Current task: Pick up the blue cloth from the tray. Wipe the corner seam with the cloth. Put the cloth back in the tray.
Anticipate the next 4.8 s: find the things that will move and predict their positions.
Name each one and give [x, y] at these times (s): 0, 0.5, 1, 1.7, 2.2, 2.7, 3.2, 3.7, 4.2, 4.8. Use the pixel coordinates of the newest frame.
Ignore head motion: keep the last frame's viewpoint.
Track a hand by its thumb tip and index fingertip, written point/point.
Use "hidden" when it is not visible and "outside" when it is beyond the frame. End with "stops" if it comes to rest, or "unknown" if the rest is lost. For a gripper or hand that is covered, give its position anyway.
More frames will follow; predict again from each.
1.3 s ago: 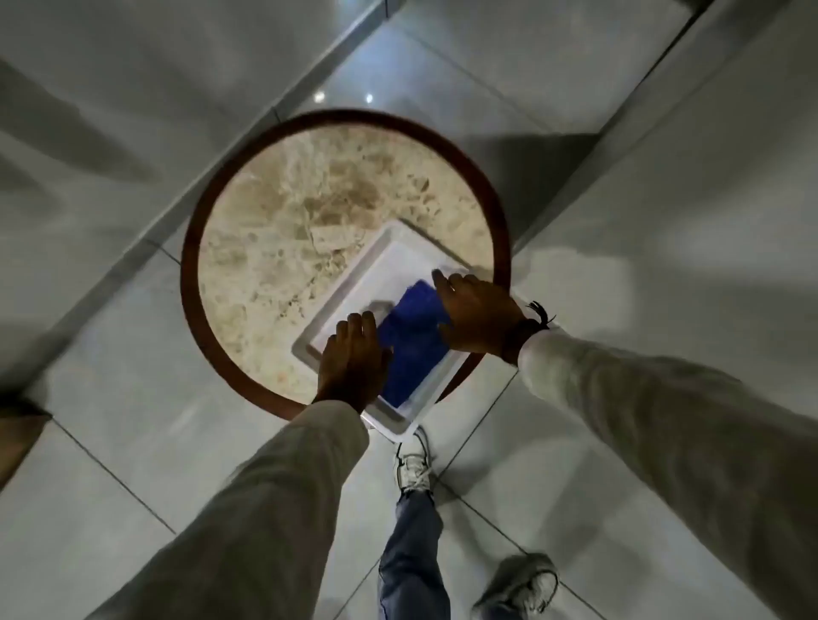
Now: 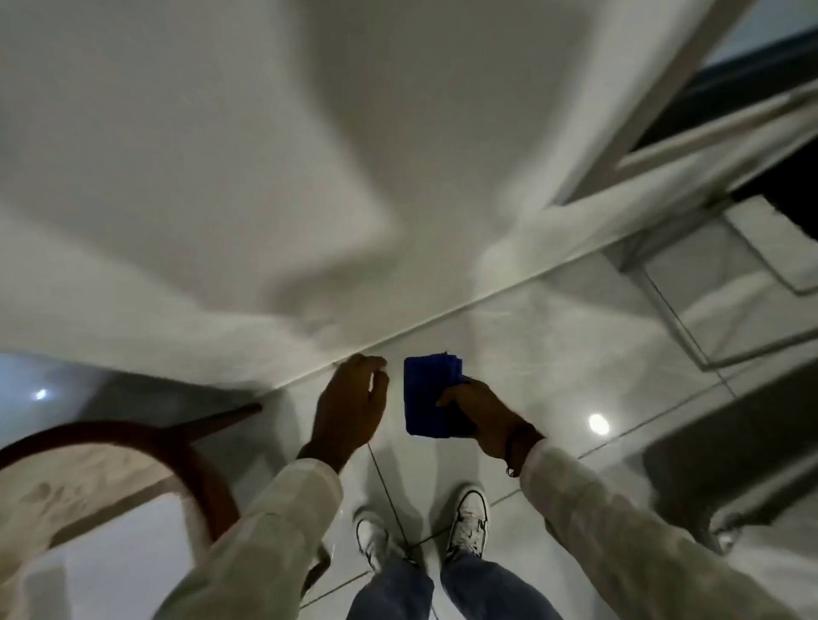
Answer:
blue cloth: [432, 395] [433, 373] [421, 340] [409, 341] [394, 346] [391, 350] [389, 350] [425, 335] [421, 346] [353, 372]
left hand: [377, 373]/[383, 369] [419, 347]/[424, 317] [407, 324]/[423, 310] [409, 324]/[426, 313] [409, 326]/[426, 314] [409, 325]/[425, 314] [408, 324]/[425, 313] [408, 324]/[425, 312] [397, 354]/[411, 329] [295, 422]/[299, 386]
right hand: [441, 409]/[437, 391] [429, 373]/[433, 368] [410, 343]/[413, 335] [407, 341]/[406, 333] [392, 347]/[392, 340] [389, 350]/[386, 345] [385, 352]/[384, 345] [420, 338]/[421, 331] [419, 348]/[419, 337] [405, 374]/[392, 351]

